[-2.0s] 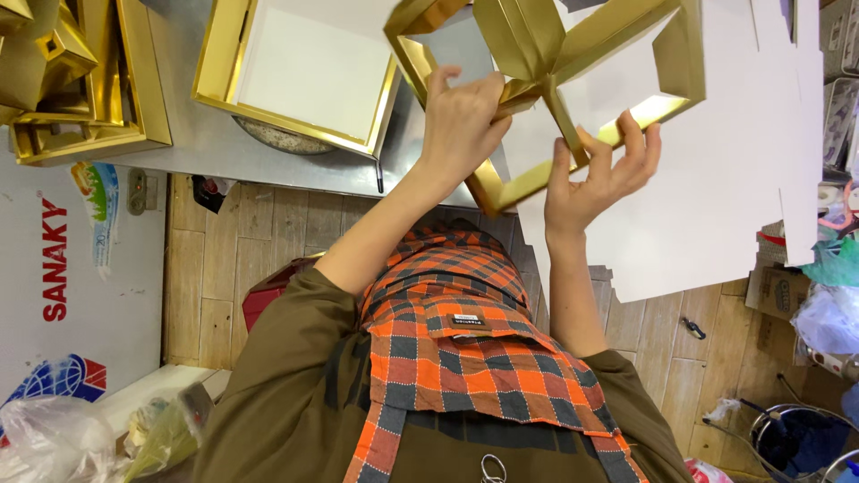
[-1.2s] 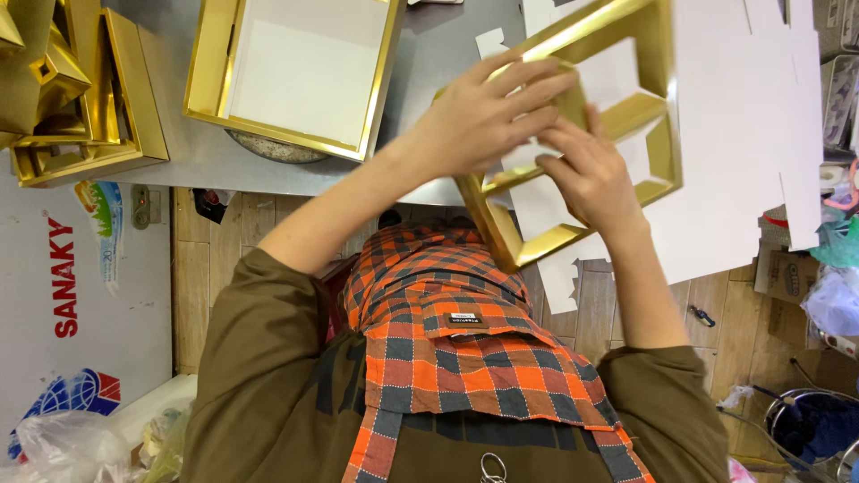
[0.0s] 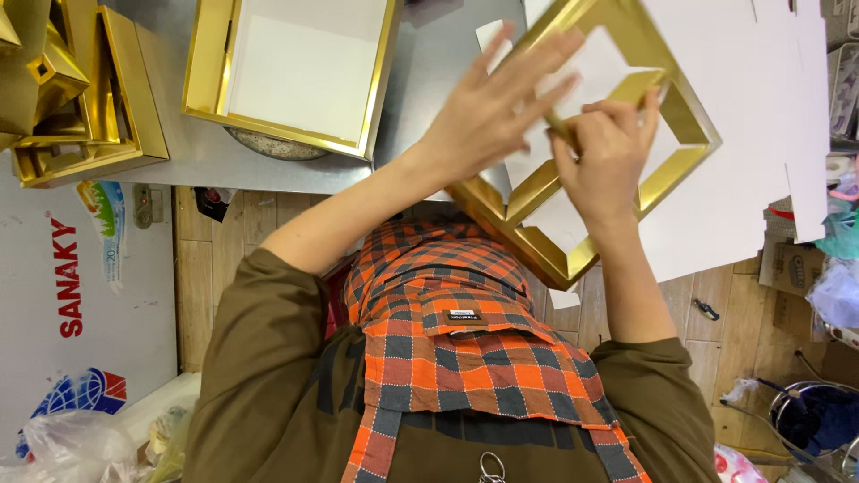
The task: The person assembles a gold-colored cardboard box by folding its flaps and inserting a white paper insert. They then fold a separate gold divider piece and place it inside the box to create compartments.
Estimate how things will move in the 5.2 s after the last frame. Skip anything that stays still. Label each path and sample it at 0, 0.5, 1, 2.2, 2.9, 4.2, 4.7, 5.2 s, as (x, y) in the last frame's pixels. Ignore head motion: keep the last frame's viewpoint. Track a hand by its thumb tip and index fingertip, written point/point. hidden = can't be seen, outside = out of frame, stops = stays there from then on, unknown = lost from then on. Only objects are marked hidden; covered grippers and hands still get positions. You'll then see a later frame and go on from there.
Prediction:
gold four-compartment divider: (570, 134) (566, 147) (567, 131) (355, 74) (376, 88) stops
left hand: (521, 138)/(551, 75) (499, 91)/(506, 32) (489, 90)/(471, 6) (288, 172)/(266, 93) (312, 171)/(286, 99) (347, 173)/(364, 86) (405, 44)/outside (407, 8)/outside
right hand: (554, 133)/(570, 138) (558, 129)/(579, 138) (567, 114)/(582, 130) (429, 185)/(454, 152) (432, 192)/(459, 163) (378, 168)/(371, 87) (383, 163)/(380, 86) (380, 166)/(380, 93)

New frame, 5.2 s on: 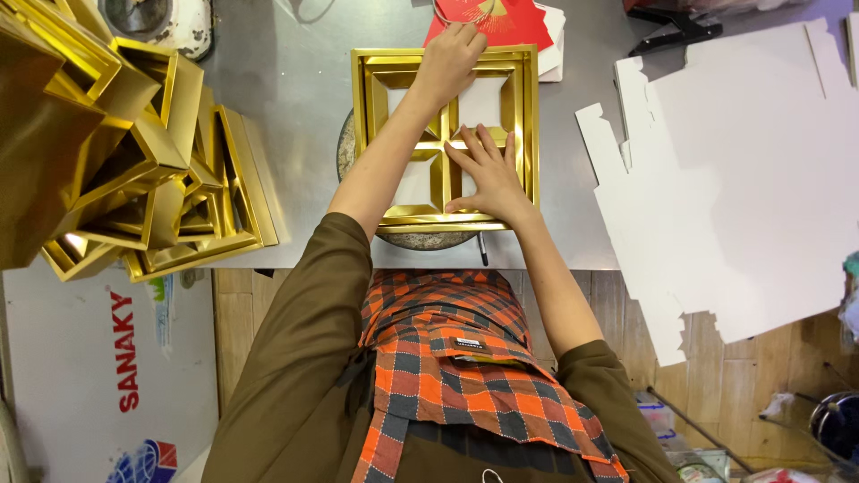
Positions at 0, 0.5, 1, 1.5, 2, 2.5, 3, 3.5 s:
gold four-compartment divider: (446, 141) (447, 140) (430, 142) (425, 139) (410, 156) (408, 167) (556, 133) (540, 148)
gold box with white bottom: (446, 138) (446, 138) (446, 138) (446, 138) (408, 153) (408, 165) (556, 130) (540, 148)
left hand: (467, 63)/(476, 50) (476, 73)/(476, 45) (433, 101)/(427, 89) (395, 140)/(399, 136) (338, 184)/(322, 146) (334, 179)/(317, 157) (363, 193)/(345, 164) (424, 228)/(417, 199)
right hand: (444, 214)/(446, 145) (447, 213)/(447, 143) (446, 183)/(452, 139) (455, 144)/(451, 130) (483, 202)/(503, 175) (481, 211)/(499, 184) (584, 210)/(609, 193) outside

